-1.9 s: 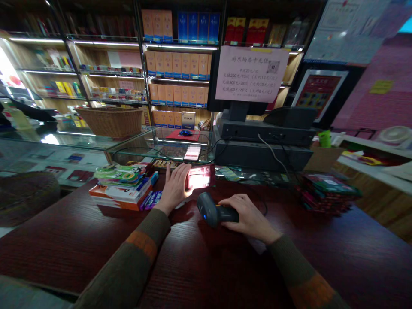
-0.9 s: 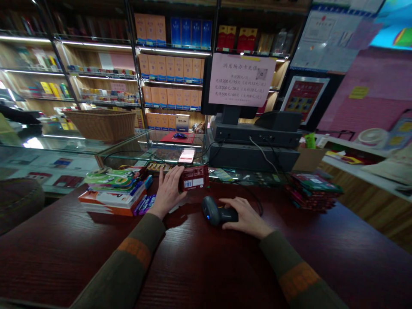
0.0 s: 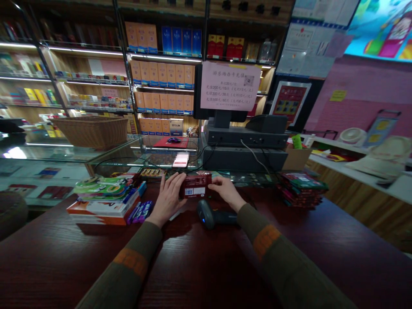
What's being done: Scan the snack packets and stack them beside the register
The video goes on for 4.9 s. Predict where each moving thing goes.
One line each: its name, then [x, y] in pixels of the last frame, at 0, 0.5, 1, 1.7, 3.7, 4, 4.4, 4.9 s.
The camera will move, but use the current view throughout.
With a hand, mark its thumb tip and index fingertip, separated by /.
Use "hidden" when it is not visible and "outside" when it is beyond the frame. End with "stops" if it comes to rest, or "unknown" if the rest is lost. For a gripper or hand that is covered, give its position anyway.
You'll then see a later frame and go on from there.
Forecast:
red and green snack packet: [195, 185] [194, 183] [191, 182] [202, 184] [306, 176] [311, 177] stops
left hand: [184, 195]/[186, 175] [182, 193]/[176, 172] [183, 193]/[179, 183] [185, 184]/[186, 185] unknown
right hand: [208, 185]/[209, 186] [208, 183]/[209, 185] [205, 180]/[206, 182] [218, 185]/[213, 183] [317, 179]/[312, 169] [317, 179]/[310, 169] [317, 180]/[310, 172] [321, 179]/[311, 172]

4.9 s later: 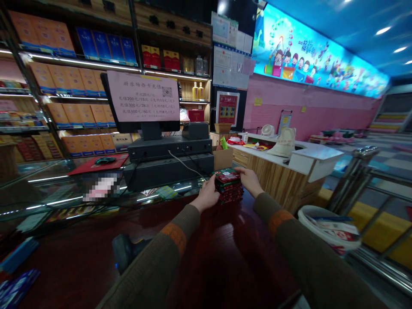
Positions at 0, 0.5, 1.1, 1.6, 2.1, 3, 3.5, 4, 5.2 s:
purple candy stick: hidden hidden hidden hidden hidden hidden hidden [18, 302] [70, 266]
bunch of purple candy sticks: [18, 286] [18, 286] [18, 286] [18, 286] [18, 286] [27, 292] [33, 297] outside [5, 307]
left hand: [218, 195]/[217, 173] [205, 196]/[203, 174] [154, 207]/[156, 186] [100, 233]/[108, 207] [52, 266]/[63, 241] [44, 281]/[52, 259] [27, 274]/[44, 255] outside [77, 263]/[78, 250]
right hand: [239, 174]/[233, 169] [232, 176]/[221, 171] [192, 189]/[181, 186] [152, 208]/[140, 208] [128, 219]/[114, 220] [134, 218]/[121, 219] [130, 218]/[116, 220] [82, 238]/[65, 240] [89, 238]/[73, 239]

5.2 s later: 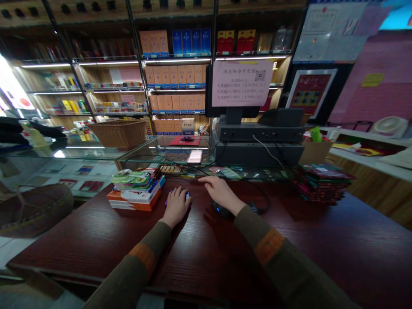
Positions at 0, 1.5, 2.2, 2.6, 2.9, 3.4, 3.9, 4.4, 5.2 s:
purple candy stick: [187, 197] [205, 189] [208, 178] [208, 179] [209, 179] [212, 180] [212, 180] [211, 182] [195, 190]
bunch of purple candy sticks: [175, 202] [205, 187] stops
left hand: [189, 198]/[187, 190] [205, 196]/[205, 177] [211, 188]/[203, 168] [211, 188]/[204, 169] [208, 185]/[203, 170] [205, 183]/[203, 171] [205, 184]/[206, 177] [206, 187]/[208, 177] [187, 186]/[192, 183]
right hand: [207, 184]/[197, 181] [236, 187]/[229, 183] [211, 183]/[207, 181] [210, 184]/[206, 180] [213, 184]/[210, 178] [218, 181]/[214, 174] [218, 181]/[215, 174] [220, 183]/[213, 171] [218, 185]/[212, 180]

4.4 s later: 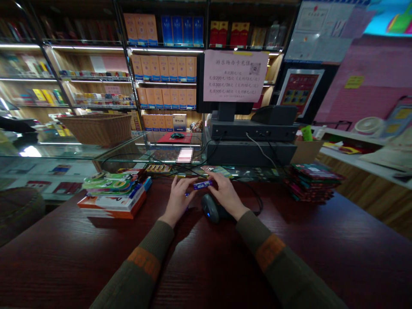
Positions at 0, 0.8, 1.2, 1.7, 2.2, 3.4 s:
purple candy stick: [202, 185] [185, 193] hidden hidden hidden hidden
bunch of purple candy sticks: [190, 199] [190, 199] [184, 199] [169, 215] [158, 224] [158, 217]
left hand: [196, 190]/[198, 179] [175, 189]/[181, 185] [194, 197]/[191, 189] [174, 214]/[180, 206] [169, 205]/[176, 197] [109, 162]/[114, 161]
right hand: [211, 185]/[204, 172] [209, 188]/[202, 182] [215, 190]/[209, 184] [211, 191]/[205, 187] [189, 194]/[181, 188] [160, 200]/[153, 193]

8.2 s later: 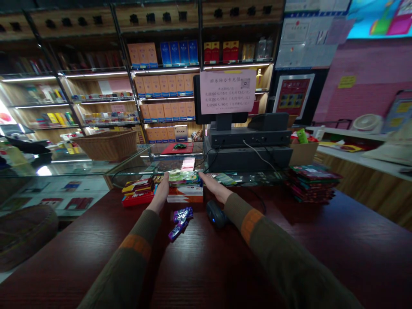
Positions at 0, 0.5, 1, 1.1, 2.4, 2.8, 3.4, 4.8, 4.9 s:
bunch of green snack packets: [183, 178] [173, 186] [155, 200] [153, 203] [146, 210] stops
blue and white stick packets: hidden hidden [185, 179] [185, 179] [185, 179] [181, 179] [189, 178] [188, 198] [186, 202]
right hand: [198, 171]/[192, 176] [184, 178]/[182, 182] [170, 192]/[167, 196] [168, 195]/[165, 198] [166, 194]/[168, 206] [176, 179]/[177, 190] [206, 174]/[203, 177] [202, 185]/[202, 192] [202, 185]/[202, 193]

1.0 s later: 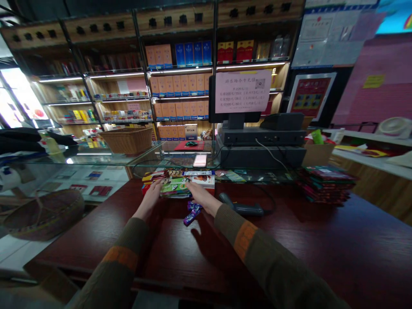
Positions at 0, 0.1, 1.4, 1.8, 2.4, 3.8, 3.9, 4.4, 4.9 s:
bunch of green snack packets: [174, 187] [173, 189] [167, 194] stops
blue and white stick packets: [198, 173] [198, 173] [198, 173] [195, 172] [202, 172] [201, 189] [200, 192] [199, 199] [199, 202]
left hand: [161, 184]/[163, 178] [160, 186]/[162, 181] [152, 176]/[148, 178] [160, 180]/[160, 177] unknown
right hand: [186, 182]/[182, 185] [184, 184]/[181, 187] [181, 185]/[183, 195] [191, 171]/[191, 181] [218, 169]/[215, 172] [215, 178]/[214, 185] [215, 178]/[214, 186] [221, 180]/[218, 184] [232, 180]/[227, 182]

